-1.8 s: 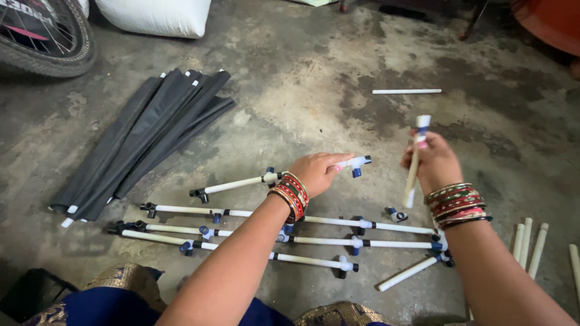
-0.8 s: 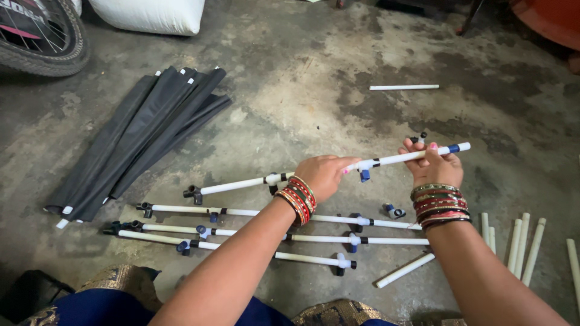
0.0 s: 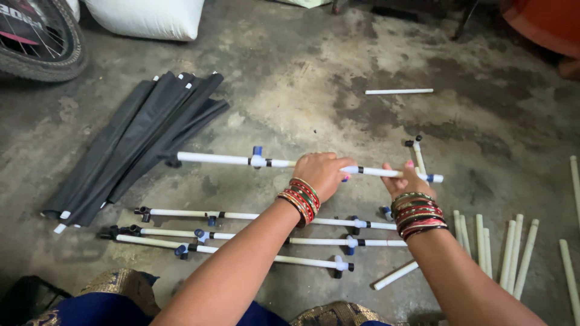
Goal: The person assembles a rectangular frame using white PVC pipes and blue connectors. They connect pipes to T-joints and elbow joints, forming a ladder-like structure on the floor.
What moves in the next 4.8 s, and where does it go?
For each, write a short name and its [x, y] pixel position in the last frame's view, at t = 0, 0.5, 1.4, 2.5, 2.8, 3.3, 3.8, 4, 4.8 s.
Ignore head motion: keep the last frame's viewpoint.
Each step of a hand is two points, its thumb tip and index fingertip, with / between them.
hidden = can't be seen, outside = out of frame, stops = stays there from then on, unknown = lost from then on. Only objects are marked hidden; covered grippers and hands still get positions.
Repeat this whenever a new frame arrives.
long white pipe assembly with connectors: [258, 161] [256, 168] [255, 176] [261, 156] [259, 166] [262, 167] [251, 175] [253, 180] [248, 177]
short white pipe with blue band: [401, 175] [400, 161] [378, 168] [396, 179] [400, 175] [397, 181] [375, 171] stops
blue and white pipe connector: [386, 212] [386, 212] [386, 212] [386, 212] [386, 212] [386, 212] [386, 212] [394, 197] [421, 163]
left hand: [347, 176]/[351, 167] [345, 170]/[348, 161] [339, 160]/[342, 148] [346, 178]/[355, 169] [347, 178]/[354, 167] [341, 179]/[360, 172] [329, 178]/[340, 168] stops
right hand: [407, 167]/[407, 167] [401, 156]/[398, 159] [372, 172]/[366, 157] [380, 178]/[376, 176] [378, 176]/[377, 171] [376, 179]/[378, 174] [389, 211]/[398, 202] [394, 208]/[398, 204] [430, 172]/[421, 168]

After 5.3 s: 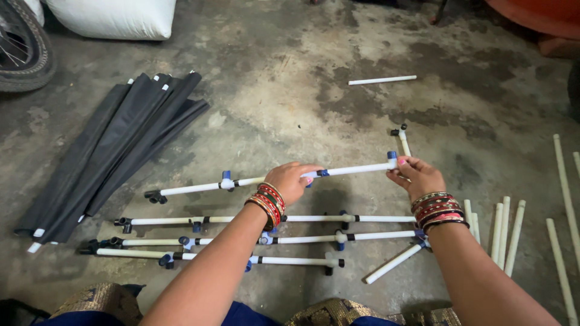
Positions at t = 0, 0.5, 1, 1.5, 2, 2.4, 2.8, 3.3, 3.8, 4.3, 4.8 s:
long white pipe assembly with connectors: [227, 184] [230, 199] [226, 191] [221, 192] [227, 184] [232, 190] [235, 197] [217, 189] [216, 191] [214, 198] [207, 188]
short white pipe with blue band: [357, 169] [356, 164] [353, 162] [362, 150] [358, 158] [359, 160] [359, 158] [346, 158] [347, 155] [342, 147] [346, 160]
blue and white pipe connector: [393, 162] [394, 150] [392, 150] [407, 148] [403, 147] [403, 145] [406, 142] [387, 146] [390, 142] [391, 151] [399, 152]
left hand: [311, 180]/[320, 169] [317, 175]/[319, 175] [314, 172]/[315, 170] [309, 166]/[312, 164] [313, 167]/[317, 163] [324, 171]/[329, 163] [325, 169]/[325, 173] [314, 170]/[316, 164] [317, 167]/[315, 167] [305, 164]/[308, 169] [310, 170]/[309, 171]
right hand: [402, 161]/[398, 160] [402, 154]/[401, 140] [409, 149]/[405, 142] [402, 151]/[405, 140] [399, 150]/[403, 138] [390, 143]/[400, 143] [394, 138]/[406, 136] [386, 153]/[384, 132] [394, 147]/[392, 126] [395, 146]/[393, 142] [395, 153]/[394, 146]

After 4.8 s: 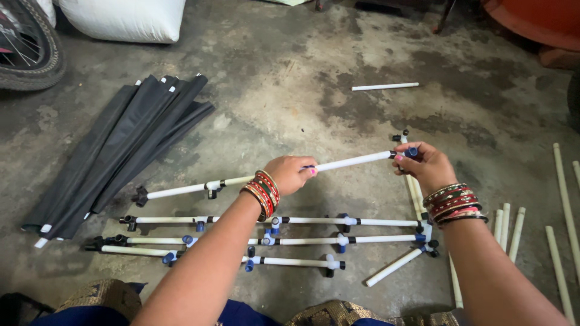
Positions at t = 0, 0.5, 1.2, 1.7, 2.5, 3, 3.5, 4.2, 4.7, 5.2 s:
long white pipe assembly with connectors: [213, 186] [209, 186] [227, 193] [221, 195] [217, 197] [218, 199] [219, 199] [216, 194] stops
short white pipe with blue band: [351, 162] [346, 168] [354, 164] [337, 176] [328, 174] [330, 176] [332, 177] [330, 170] stops
blue and white pipe connector: [405, 154] [396, 159] [405, 152] [379, 170] [366, 169] [368, 169] [369, 170] [367, 165] stops
short plain white pipe: [414, 198] [414, 198] [414, 198] [414, 198] [414, 198] [414, 198] [416, 192] [426, 148] [422, 151] [418, 154]
left hand: [315, 171]/[314, 172] [311, 177]/[311, 178] [326, 176]/[329, 168] [311, 183]/[310, 181] [303, 182]/[306, 180] [307, 184]/[308, 180] [307, 185]/[308, 181] [312, 176]/[311, 174] stops
right hand: [399, 157]/[398, 150] [389, 165]/[387, 157] [397, 154]/[394, 146] [377, 172]/[379, 162] [444, 206]/[440, 202] [439, 221]/[442, 214] [412, 222]/[428, 219] [400, 164]/[398, 163] [389, 162]/[389, 161] [397, 157]/[392, 159]

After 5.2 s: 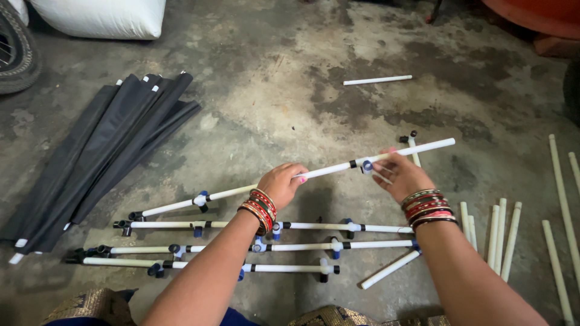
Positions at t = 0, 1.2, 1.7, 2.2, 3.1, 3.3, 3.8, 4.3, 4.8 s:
long white pipe assembly with connectors: [200, 200] [191, 200] [191, 200] [186, 185] [192, 194] [187, 190] [163, 206] [165, 205] [171, 204]
short white pipe with blue band: [324, 171] [313, 169] [314, 171] [314, 182] [317, 177] [312, 175] [275, 185] [280, 187] [284, 186]
blue and white pipe connector: [364, 164] [351, 161] [353, 165] [356, 184] [357, 173] [350, 172] [315, 181] [315, 182] [322, 181]
short plain white pipe: [413, 150] [401, 149] [391, 174] [406, 182] [404, 163] [398, 163] [356, 170] [352, 174] [357, 173]
left hand: [304, 177]/[304, 175] [292, 177]/[298, 171] [294, 178]/[300, 172] [293, 184]/[300, 179] [296, 181]/[303, 173] [309, 182]/[313, 171] [303, 183]/[311, 175] [304, 185]/[311, 177] [303, 184]/[317, 175]
right hand: [391, 155]/[386, 156] [398, 162]/[397, 159] [379, 170]/[377, 166] [377, 181]/[375, 183] [413, 162]/[413, 159] [407, 164]/[408, 158] [420, 176]/[407, 171] [419, 184]/[419, 181] [404, 186]/[406, 183]

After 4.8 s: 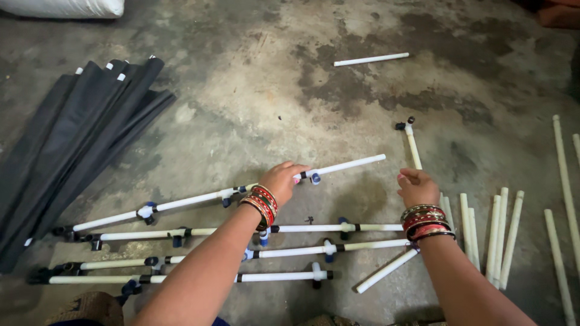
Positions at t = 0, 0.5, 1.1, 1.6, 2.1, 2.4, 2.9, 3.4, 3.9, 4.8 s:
long white pipe assembly with connectors: [146, 211] [149, 212] [144, 213] [171, 201] [176, 194] [178, 192] [187, 192] [187, 173] [193, 184] [174, 182]
short white pipe with blue band: [272, 183] [293, 185] [298, 182] [308, 171] [315, 172] [317, 168] [320, 169] [326, 175] [326, 170] [298, 151]
blue and white pipe connector: [313, 176] [336, 178] [343, 180] [356, 171] [364, 169] [367, 166] [368, 161] [376, 173] [374, 165] [339, 142]
short plain white pipe: [351, 164] [379, 166] [391, 172] [403, 170] [411, 164] [411, 163] [420, 149] [419, 176] [423, 163] [377, 131]
left hand: [293, 179]/[307, 169] [313, 182]/[330, 172] [253, 194]/[246, 174] [260, 184]/[262, 173] [266, 182]/[275, 167] [267, 180]/[276, 166] [275, 184]/[284, 171] [284, 180]/[293, 172] [287, 178]/[291, 172] [265, 164]/[264, 157]
right hand: [401, 177]/[402, 172] [347, 183]/[340, 189] [349, 185]/[345, 181] [358, 178]/[362, 176] [367, 176]/[371, 175] [370, 174]/[371, 172] [383, 155]/[373, 164] [386, 166]/[379, 176] [387, 159]/[378, 167] [412, 157]/[407, 160]

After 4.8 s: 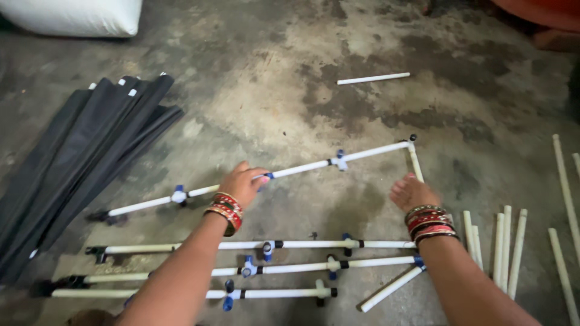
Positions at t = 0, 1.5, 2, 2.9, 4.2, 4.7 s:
long white pipe assembly with connectors: [179, 196] [192, 139] [193, 136] [202, 123] [198, 132] [203, 132]
short white pipe with blue band: [299, 168] [297, 146] [298, 141] [303, 136] [303, 142] [305, 141]
blue and white pipe connector: [339, 160] [333, 146] [334, 142] [337, 139] [338, 144] [338, 144]
short plain white pipe: [375, 150] [364, 140] [364, 139] [365, 137] [366, 144] [367, 144]
left hand: [267, 180]/[266, 173] [268, 148]/[271, 145] [271, 145]/[273, 139] [270, 145]/[270, 126] [269, 126]/[265, 130] [273, 145]/[272, 131]
right hand: [409, 176]/[405, 178] [402, 165]/[404, 144] [397, 164]/[404, 140] [393, 164]/[409, 139] [333, 160]/[347, 135] [334, 158]/[349, 135]

